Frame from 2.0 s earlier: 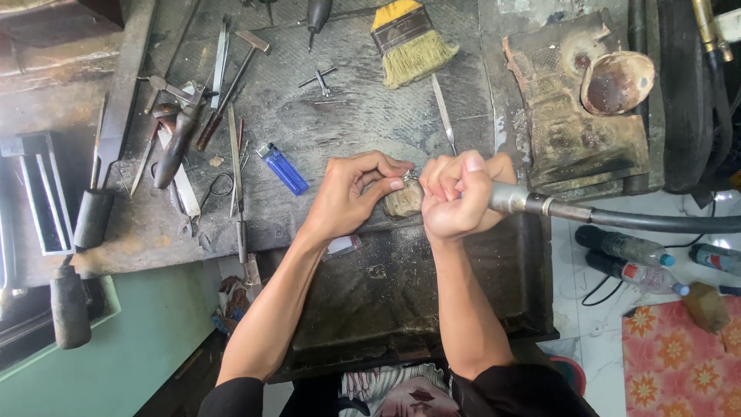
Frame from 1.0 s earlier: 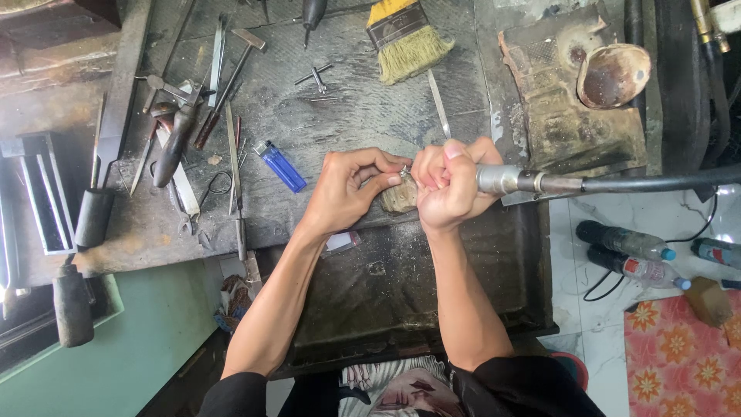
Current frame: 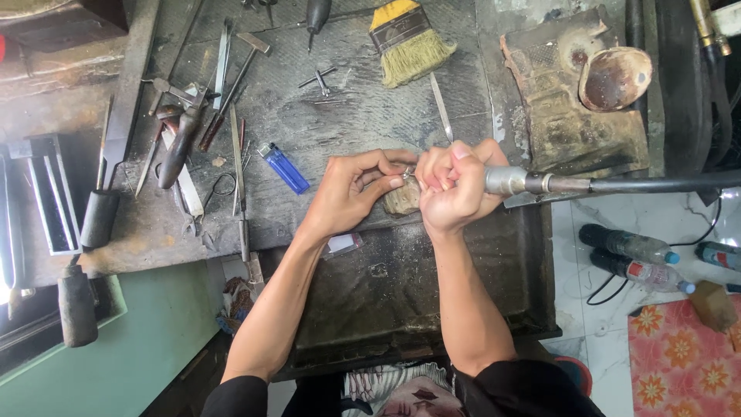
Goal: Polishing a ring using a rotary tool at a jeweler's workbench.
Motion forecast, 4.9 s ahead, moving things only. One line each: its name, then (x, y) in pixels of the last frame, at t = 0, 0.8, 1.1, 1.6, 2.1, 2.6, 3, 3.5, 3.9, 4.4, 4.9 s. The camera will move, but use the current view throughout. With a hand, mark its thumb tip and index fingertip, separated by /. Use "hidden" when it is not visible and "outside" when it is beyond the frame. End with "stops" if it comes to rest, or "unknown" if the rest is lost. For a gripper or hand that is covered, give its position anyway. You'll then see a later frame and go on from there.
silver ring: (409, 173) (398, 167) (390, 169) stops
silver flex-shaft rotary tool handpiece: (501, 181) (546, 207) (558, 217) (563, 217) (568, 216) (571, 215) (573, 217) (571, 211) (568, 208) (565, 206) (558, 204)
left hand: (403, 179)/(400, 179) (398, 180)/(393, 174) (383, 154)/(386, 147) (344, 71)/(356, 37) (333, 83)/(351, 35) (396, 284)/(408, 263) (265, 81)/(271, 65) outside outside outside outside
right hand: (458, 147)/(461, 178) (509, 170)/(508, 200) (526, 183)/(523, 212) (530, 189)/(530, 208) (534, 189)/(535, 209) (539, 189)/(538, 208) (541, 191)/(540, 210) (540, 185)/(540, 206) (536, 184)/(536, 206) (532, 184)/(533, 204) (527, 179)/(528, 203)

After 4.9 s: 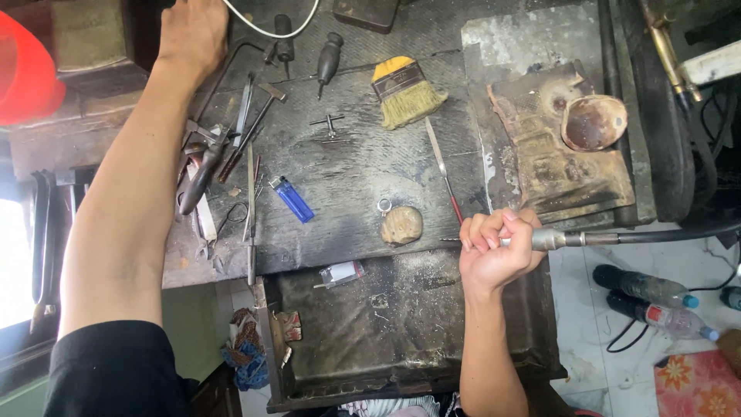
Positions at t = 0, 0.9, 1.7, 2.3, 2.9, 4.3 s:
silver ring: (384, 205) (384, 205) (393, 204) (406, 209) (391, 202) (401, 211)
left hand: (208, 25)/(210, 9) (379, 297)/(384, 292) (392, 214)/(397, 184) (396, 212)/(405, 203) (378, 187)/(376, 203) (395, 219)/(398, 202)

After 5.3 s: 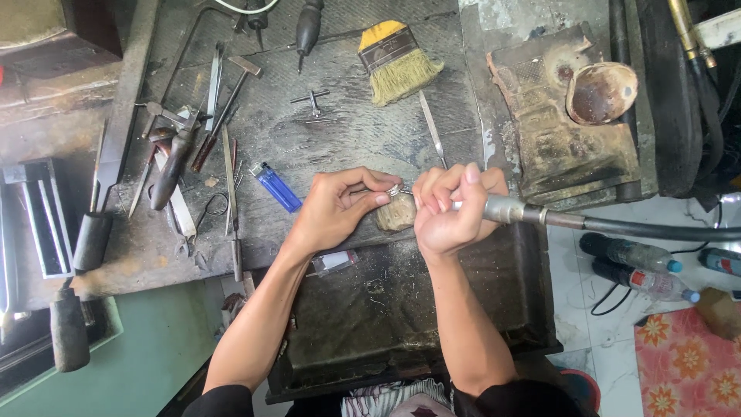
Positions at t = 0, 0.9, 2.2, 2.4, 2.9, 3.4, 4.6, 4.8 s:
silver flex-shaft rotary tool handpiece: (500, 208) (496, 208) (494, 207) (491, 207) (485, 205) (484, 205) (481, 193) (481, 195)
right hand: (478, 166)/(469, 195) (488, 166)/(453, 208) (464, 171)/(460, 200) (456, 171)/(455, 197) (444, 171)/(448, 199) (443, 171)/(447, 200) (438, 164)/(444, 194) (438, 164)/(444, 196)

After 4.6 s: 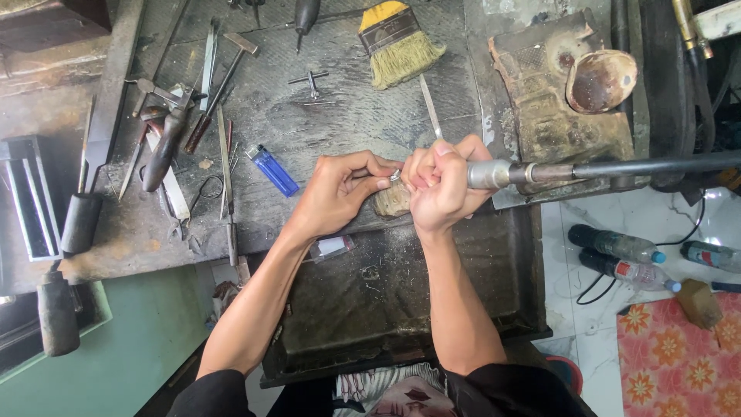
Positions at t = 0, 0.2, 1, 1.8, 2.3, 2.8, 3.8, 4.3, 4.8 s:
silver flex-shaft rotary tool handpiece: (484, 175) (484, 177) (486, 180) (508, 183) (500, 182) (492, 182) (478, 187) stops
right hand: (441, 145)/(446, 175) (441, 145)/(447, 177) (442, 147)/(448, 177) (504, 135)/(470, 185) (479, 138)/(474, 173) (456, 141)/(458, 175) (433, 153)/(441, 182) stops

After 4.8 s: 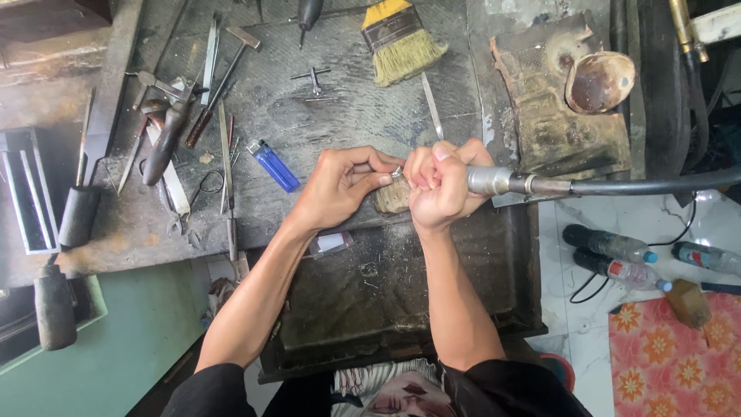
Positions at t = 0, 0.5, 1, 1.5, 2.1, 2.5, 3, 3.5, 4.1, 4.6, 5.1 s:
silver flex-shaft rotary tool handpiece: (485, 181) (494, 179) (493, 181) (485, 185) (487, 178) (502, 181) (498, 180) (497, 180) (486, 182) (485, 180) (489, 175)
right hand: (440, 148)/(446, 179) (451, 147)/(457, 177) (451, 148)/(458, 178) (439, 154)/(449, 181) (439, 150)/(450, 177) (460, 149)/(466, 179) (457, 147)/(462, 178) (456, 149)/(461, 178) (437, 154)/(448, 181) (435, 151)/(445, 180) (445, 149)/(453, 176)

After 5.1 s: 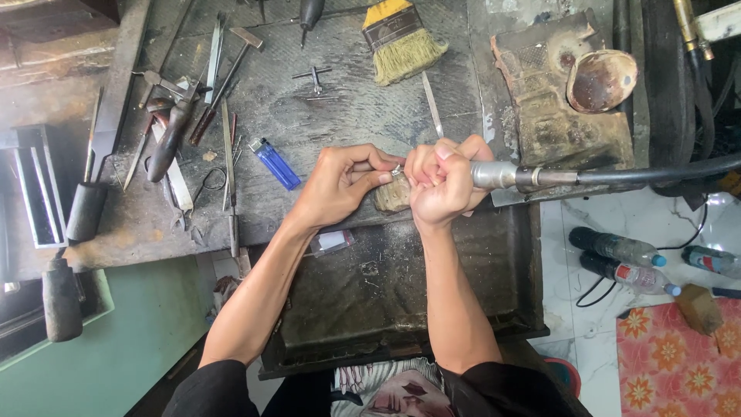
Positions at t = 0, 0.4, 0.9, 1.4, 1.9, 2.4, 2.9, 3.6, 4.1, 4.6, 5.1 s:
silver ring: (396, 171) (398, 170) (398, 168) (388, 158) (382, 152) (374, 147) (374, 146) (383, 152) (384, 158) (396, 166) (393, 165)
silver flex-shaft rotary tool handpiece: (489, 175) (496, 180) (524, 189) (535, 175) (536, 163) (534, 162) (535, 160) stops
left hand: (390, 175)/(390, 173) (389, 174)/(391, 171) (388, 173)/(393, 167) (384, 166)/(387, 140) (365, 145)/(375, 141) (357, 138)/(365, 129) (357, 139)/(365, 131) (382, 169)/(375, 131) (385, 174)/(381, 136) (388, 176)/(397, 154) (388, 174)/(393, 145)
right hand: (444, 148)/(452, 175) (453, 150)/(459, 177) (488, 162)/(488, 184) (507, 152)/(504, 175) (510, 141)/(508, 167) (507, 140)/(506, 165) stops

